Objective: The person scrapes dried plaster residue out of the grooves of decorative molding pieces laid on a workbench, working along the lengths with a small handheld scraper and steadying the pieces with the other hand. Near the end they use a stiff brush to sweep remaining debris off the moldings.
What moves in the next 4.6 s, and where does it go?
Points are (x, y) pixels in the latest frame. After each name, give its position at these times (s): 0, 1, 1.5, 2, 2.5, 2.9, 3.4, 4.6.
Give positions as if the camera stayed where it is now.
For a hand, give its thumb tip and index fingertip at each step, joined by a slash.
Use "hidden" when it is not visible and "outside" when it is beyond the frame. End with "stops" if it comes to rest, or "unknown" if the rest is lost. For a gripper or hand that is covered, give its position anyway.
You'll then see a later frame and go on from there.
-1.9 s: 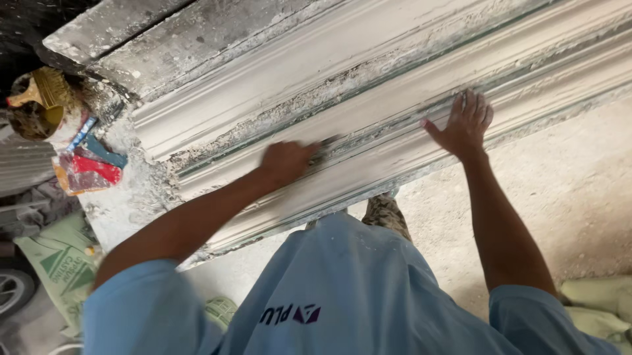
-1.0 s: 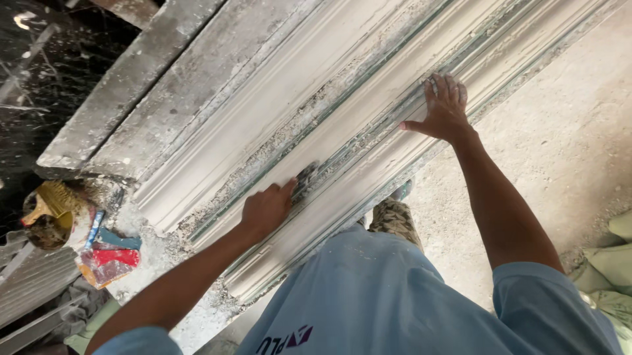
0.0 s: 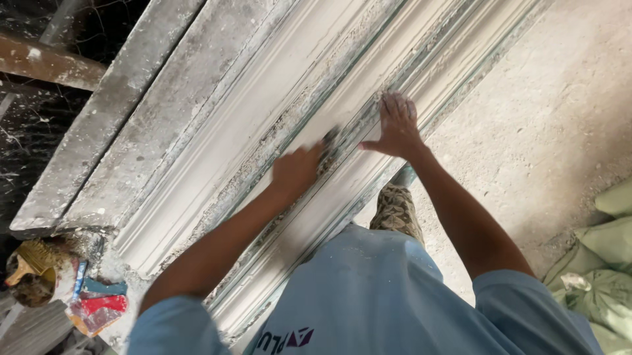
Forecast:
small metal scraper with purple handle: (327, 143) (377, 73) (365, 83) (360, 90) (371, 84) (431, 24) (433, 24) (412, 53)
left hand: (312, 164)/(319, 141) (359, 93)/(365, 74) (358, 99)/(360, 80) (345, 101)/(351, 87) (354, 103)/(358, 86) (419, 54)/(423, 28) (415, 48)/(422, 21) (408, 70)/(412, 51)
right hand: (353, 146)/(380, 91) (422, 41)/(434, 18) (417, 51)/(427, 29) (411, 61)/(422, 34) (443, 42)/(452, 13) outside outside outside

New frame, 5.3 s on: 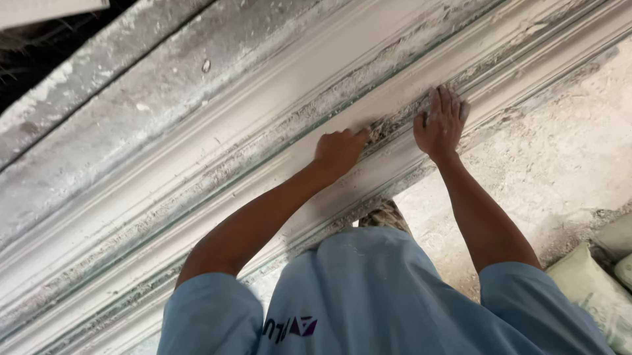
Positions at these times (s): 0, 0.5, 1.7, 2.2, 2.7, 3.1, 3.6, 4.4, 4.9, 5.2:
small metal scraper with purple handle: (372, 131) (375, 124) (366, 113) (359, 118) (353, 128) (357, 124) (462, 59) (436, 72) (273, 271) (290, 223)
left hand: (348, 145)/(361, 125) (352, 147)/(365, 126) (338, 133)/(348, 116) (343, 132)/(355, 116) (336, 144)/(348, 125) (344, 140)/(352, 122) (451, 77)/(457, 51) (435, 86)/(425, 67) (281, 261)/(271, 264) (295, 221)/(300, 219)
right hand: (423, 109)/(436, 82) (417, 112)/(431, 84) (438, 72)/(452, 53) (443, 67)/(454, 48) (437, 80)/(445, 64) (427, 98)/(434, 76) (479, 72)/(506, 43) (475, 76)/(498, 47) (365, 144)/(358, 140) (317, 195)/(312, 192)

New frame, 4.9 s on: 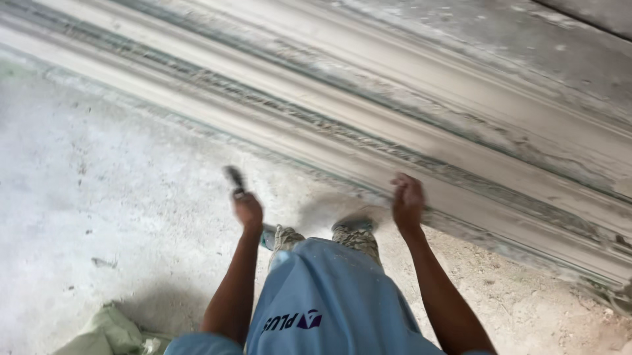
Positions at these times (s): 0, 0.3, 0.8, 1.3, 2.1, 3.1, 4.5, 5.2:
small metal scraper with purple handle: (236, 181) (291, 166) (210, 159) (148, 129) (136, 48) (104, 66) (87, 48) (75, 41)
left hand: (249, 182)/(240, 175) (295, 169)/(300, 172) (212, 172)/(212, 164) (126, 130)/(132, 136) (54, 37)/(48, 23) (86, 70)/(91, 57) (68, 53)/(63, 35) (83, 60)/(103, 63)
right hand: (399, 181)/(397, 174) (336, 170)/(333, 165) (267, 163)/(272, 165) (161, 142)/(156, 122) (126, 51)/(146, 51) (101, 73)/(112, 65) (79, 53)/(91, 48) (82, 60)/(99, 67)

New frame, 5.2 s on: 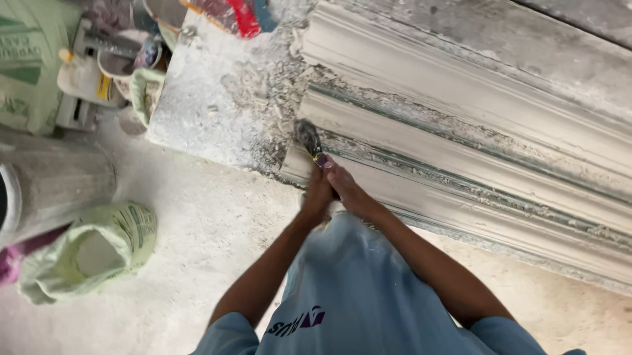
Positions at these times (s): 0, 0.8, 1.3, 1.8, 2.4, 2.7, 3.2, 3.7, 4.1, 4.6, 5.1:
small metal scraper with purple handle: (312, 146) (368, 148) (351, 155) (407, 182) (382, 166) (408, 175) (471, 209) (459, 206) (422, 184) (490, 200) (420, 187)
left hand: (331, 170)/(335, 165) (357, 153)/(355, 150) (327, 156)/(348, 152) (388, 182)/(391, 178) (373, 170)/(371, 166) (399, 179)/(402, 174) (456, 208)/(455, 205) (453, 209)/(455, 202) (416, 187)/(422, 178) (483, 201)/(478, 194) (392, 182)/(413, 177)
right hand: (335, 172)/(329, 168) (420, 202)/(468, 205) (421, 207)/(473, 215) (432, 213)/(483, 221) (430, 218)/(483, 227) (432, 217)/(486, 226) (425, 221)/(475, 230) (417, 219)/(467, 226) (420, 219)/(469, 225) (406, 212)/(446, 220) (491, 235)/(534, 243)

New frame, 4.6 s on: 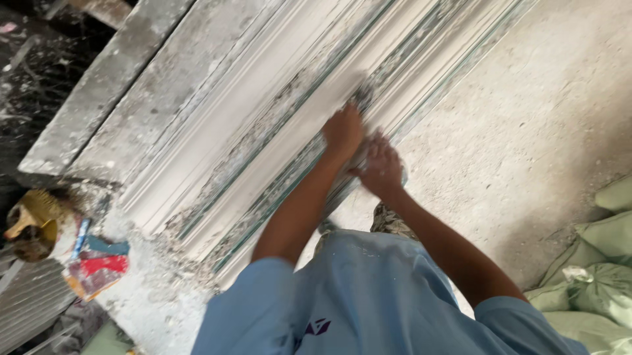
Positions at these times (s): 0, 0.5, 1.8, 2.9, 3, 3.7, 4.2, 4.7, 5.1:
small metal scraper with purple handle: (360, 98) (318, 159) (398, 81) (348, 124) (366, 104) (342, 118) (404, 66) (464, 12) (399, 80)
left hand: (357, 107)/(351, 106) (300, 186)/(305, 163) (381, 95)/(390, 85) (340, 138)/(333, 134) (363, 117)/(357, 113) (340, 126)/(333, 122) (388, 92)/(395, 68) (448, 30)/(444, 25) (383, 104)/(385, 89)
right hand: (346, 172)/(374, 136) (411, 96)/(443, 52) (419, 96)/(452, 51) (416, 97)/(449, 52) (414, 102)/(446, 57) (499, 0)/(494, 8) (473, 27)/outside (476, 29)/outside (476, 25)/outside

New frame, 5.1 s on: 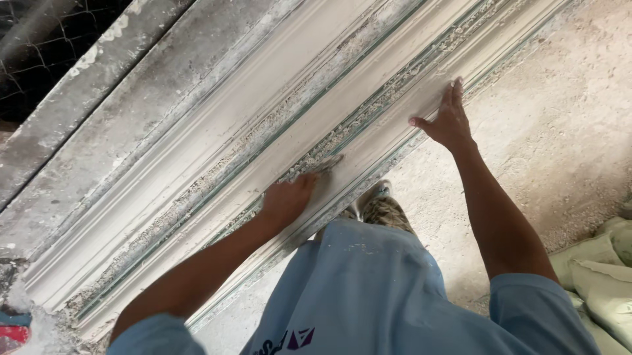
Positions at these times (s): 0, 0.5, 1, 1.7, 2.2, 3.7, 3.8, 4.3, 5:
small metal scraper with purple handle: (324, 167) (385, 112) (407, 92) (360, 112) (327, 146) (375, 116) (395, 97) (419, 74) (420, 84)
left hand: (306, 188)/(311, 173) (370, 124)/(374, 116) (394, 106)/(393, 101) (358, 123)/(349, 116) (326, 157)/(320, 140) (348, 142)/(364, 119) (380, 118)/(394, 96) (401, 91)/(408, 79) (400, 101)/(408, 86)
right hand: (404, 120)/(456, 76) (407, 116)/(457, 71) (392, 129)/(432, 93) (454, 74)/(499, 23) (461, 74)/(501, 23) (464, 72)/(513, 25) (461, 75)/(508, 28) (517, 28)/outside (521, 30)/outside

